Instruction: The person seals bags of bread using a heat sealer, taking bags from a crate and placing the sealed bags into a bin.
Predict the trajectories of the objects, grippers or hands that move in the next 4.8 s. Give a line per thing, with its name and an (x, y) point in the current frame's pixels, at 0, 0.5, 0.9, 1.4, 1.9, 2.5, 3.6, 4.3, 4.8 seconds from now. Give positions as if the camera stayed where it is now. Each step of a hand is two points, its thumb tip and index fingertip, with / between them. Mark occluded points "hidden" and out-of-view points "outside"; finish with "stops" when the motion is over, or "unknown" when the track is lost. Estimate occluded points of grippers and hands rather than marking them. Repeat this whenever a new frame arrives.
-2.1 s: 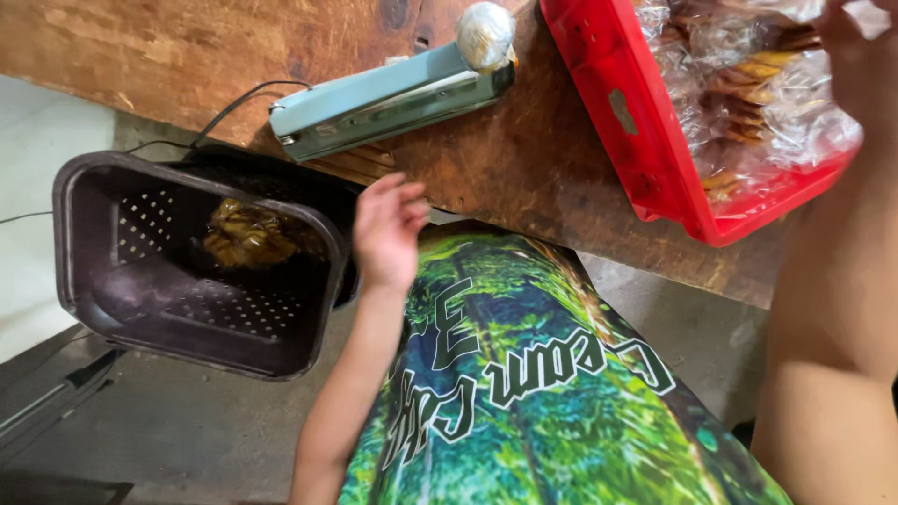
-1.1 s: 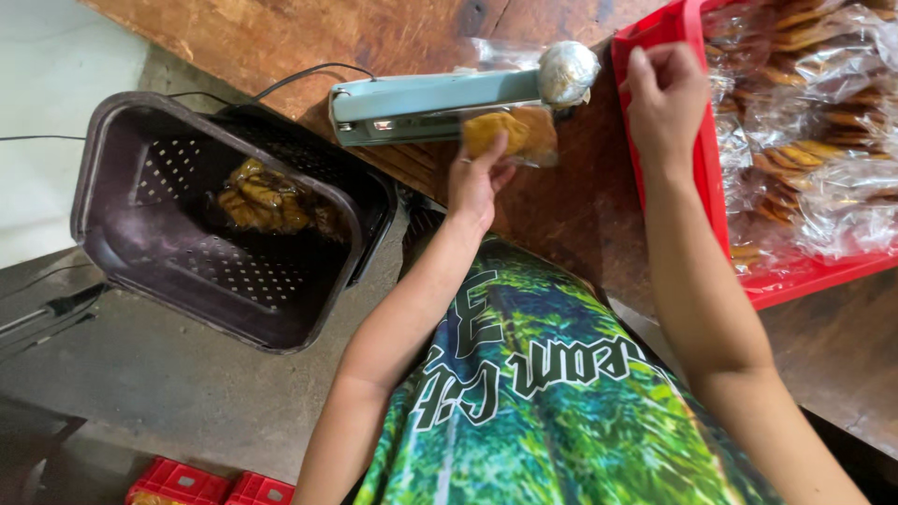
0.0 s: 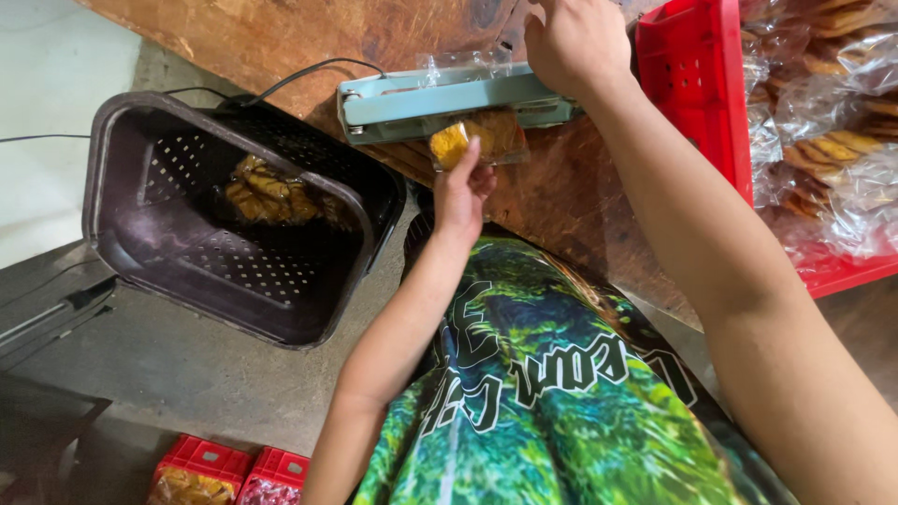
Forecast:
light blue heat sealer: (460, 104) (466, 105) (472, 107) (472, 107) (472, 107) (469, 95) (469, 88) (473, 98) (473, 98)
clear bag of bread: (476, 137) (480, 128) (263, 222) hidden hidden hidden hidden hidden hidden
clear bag of bread: (835, 150) (835, 150) (835, 150) (880, 182) (580, 188) (465, 128) (469, 119) (281, 203) hidden
clear bag of bread: hidden hidden hidden hidden (844, 175) (844, 175) (844, 175) (844, 175) (749, 199)
left hand: (472, 149)/(470, 147) (486, 132)/(476, 128) (279, 244)/(290, 237) (533, 216)/(549, 197) (578, 181)/(570, 153) (456, 131)/(438, 133) (471, 116)/(464, 117) (342, 209)/(351, 203) (640, 187)/(661, 174)

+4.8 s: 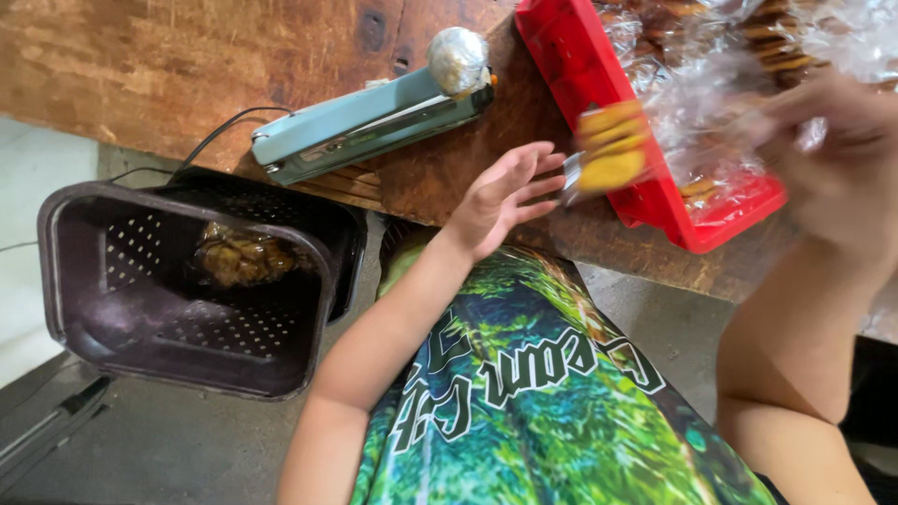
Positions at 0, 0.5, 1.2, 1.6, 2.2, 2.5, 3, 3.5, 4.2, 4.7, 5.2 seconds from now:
light blue heat sealer: (373, 123) (373, 123) (357, 110) (358, 110) (357, 115) (357, 117) (357, 117) (357, 117) (357, 117) (364, 102) (365, 101)
clear bag of bread: (620, 146) (487, 160) (389, 139) (393, 143) (391, 129) (332, 230) hidden hidden hidden hidden hidden
clear bag of bread: hidden hidden hidden hidden hidden hidden (738, 128) (743, 138) (477, 152) (400, 133) (397, 136)
left hand: (521, 160)/(545, 145) (493, 161)/(473, 136) (378, 146)/(362, 151) (381, 149)/(370, 153) (387, 127)/(367, 137) (326, 243)/(311, 230) (346, 214)/(359, 192) (509, 191)/(527, 159) (470, 145)/(459, 130) (381, 133)/(372, 137) (382, 137)/(371, 141)
right hand: (758, 145)/(768, 138) (529, 127)/(515, 85) (399, 13)/(395, 7) (406, 19)/(402, 3) unknown

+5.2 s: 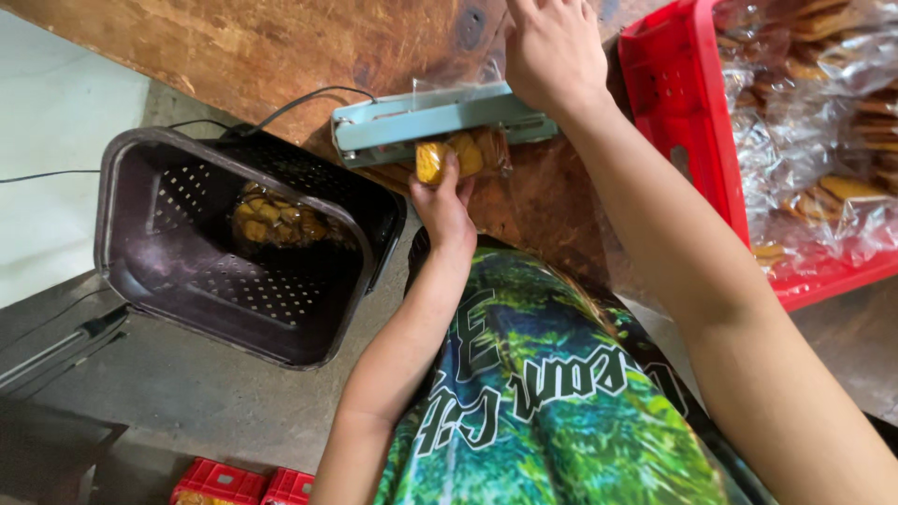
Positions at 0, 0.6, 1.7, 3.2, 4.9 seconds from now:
light blue heat sealer: (445, 128) (443, 123) (456, 152) (456, 152) (430, 128)
clear bag of bread: (460, 153) (458, 155) (322, 246) hidden hidden
clear bag of bread: (838, 198) (838, 198) (838, 198) (833, 235) (446, 152)
left hand: (449, 157)/(434, 157) (455, 159)/(459, 159) (329, 270)/(334, 263) (516, 236)/(533, 217) (437, 159)/(435, 152)

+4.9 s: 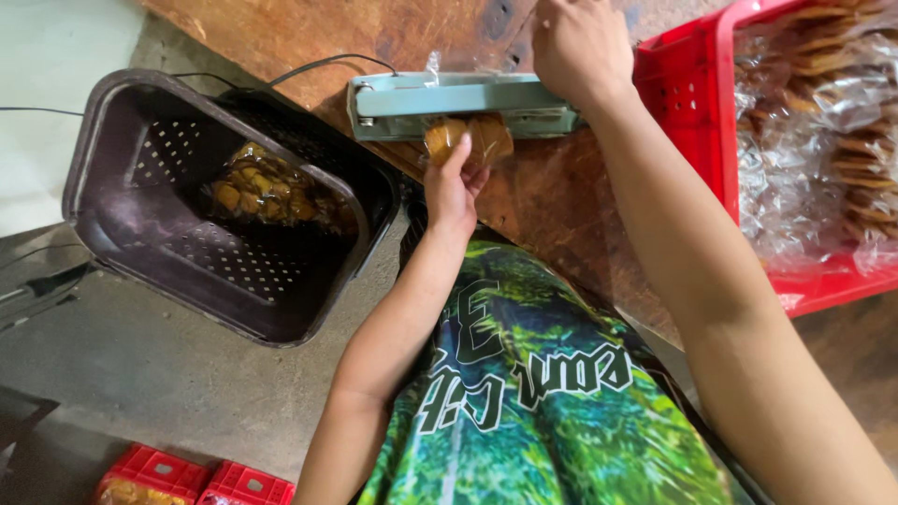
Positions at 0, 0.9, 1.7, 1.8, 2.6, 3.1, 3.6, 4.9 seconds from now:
light blue heat sealer: (466, 105) (466, 115) (470, 132) (470, 132) (470, 132) (470, 132) (470, 132) (467, 107)
clear bag of bread: (745, 289) (745, 289) (745, 289) (745, 289) (742, 297) (787, 231) (558, 204) (478, 137)
left hand: (463, 141)/(460, 134) (469, 137)/(456, 130) (368, 219)/(393, 206) (396, 217)/(422, 207) (568, 277)/(589, 268) (619, 257)/(636, 215) (566, 202)/(571, 182) (475, 131)/(464, 132)
right hand: (544, 24)/(546, 15) (563, 50)/(583, 42) (787, 304)/(800, 300) (793, 309)/(801, 315) (726, 308)/(746, 316) (822, 320)/(819, 310) (590, 230)/(605, 150) (549, 32)/(554, 5)

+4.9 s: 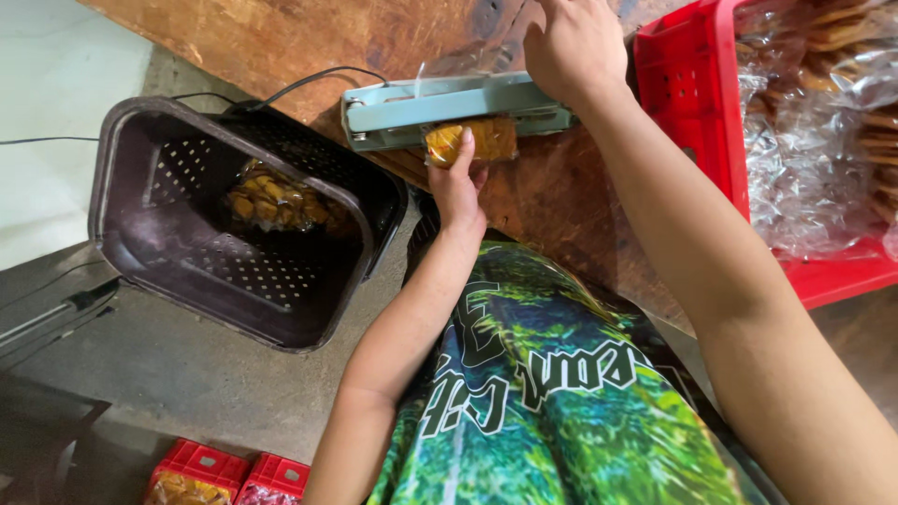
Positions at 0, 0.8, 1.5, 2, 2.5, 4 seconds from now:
clear bag of bread: (471, 140) (403, 228) hidden hidden hidden hidden
clear bag of bread: hidden hidden (678, 232) (532, 155) (484, 140) (282, 219)
left hand: (467, 136)/(456, 136) (401, 254)/(388, 231) (675, 250)/(680, 195) (539, 153)/(521, 136) (479, 140)/(469, 127) (312, 256)/(336, 244)
right hand: (536, 28)/outside (877, 132)/outside (802, 197)/(787, 222) (763, 94)/(792, 47) (548, 21)/(551, 19) outside

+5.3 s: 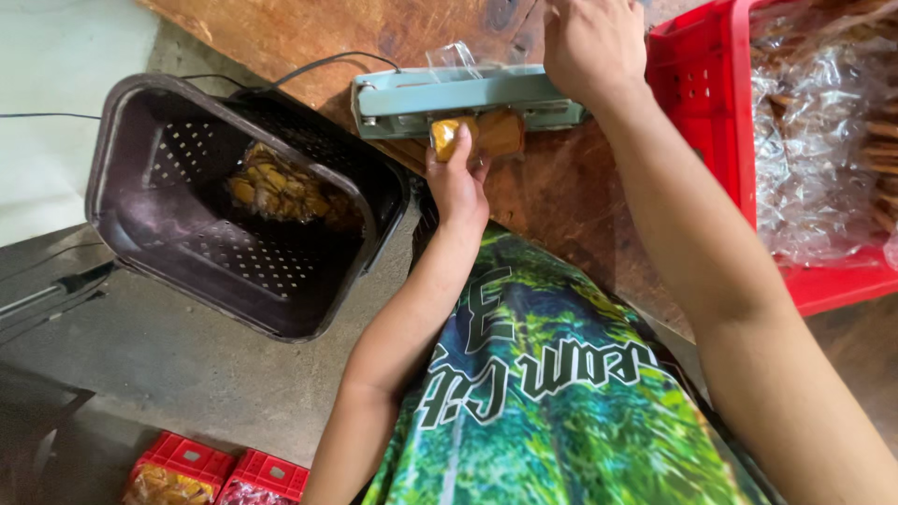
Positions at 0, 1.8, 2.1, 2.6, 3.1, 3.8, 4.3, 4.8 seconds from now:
clear bag of bread: hidden (820, 107) (633, 193) (547, 163) (484, 129) (482, 132) (479, 198) hidden
left hand: (462, 132)/(450, 126) (532, 203)/(560, 199) (633, 204)/(644, 177) (549, 152)/(544, 141) (474, 126)/(467, 123) (482, 133)/(469, 128) (476, 208)/(457, 174) (479, 208)/(483, 189)
right hand: (555, 21)/(550, 8) outside (719, 219)/(721, 217) (644, 104)/(658, 47) (550, 13)/(553, 13) (555, 22)/(551, 5) unknown

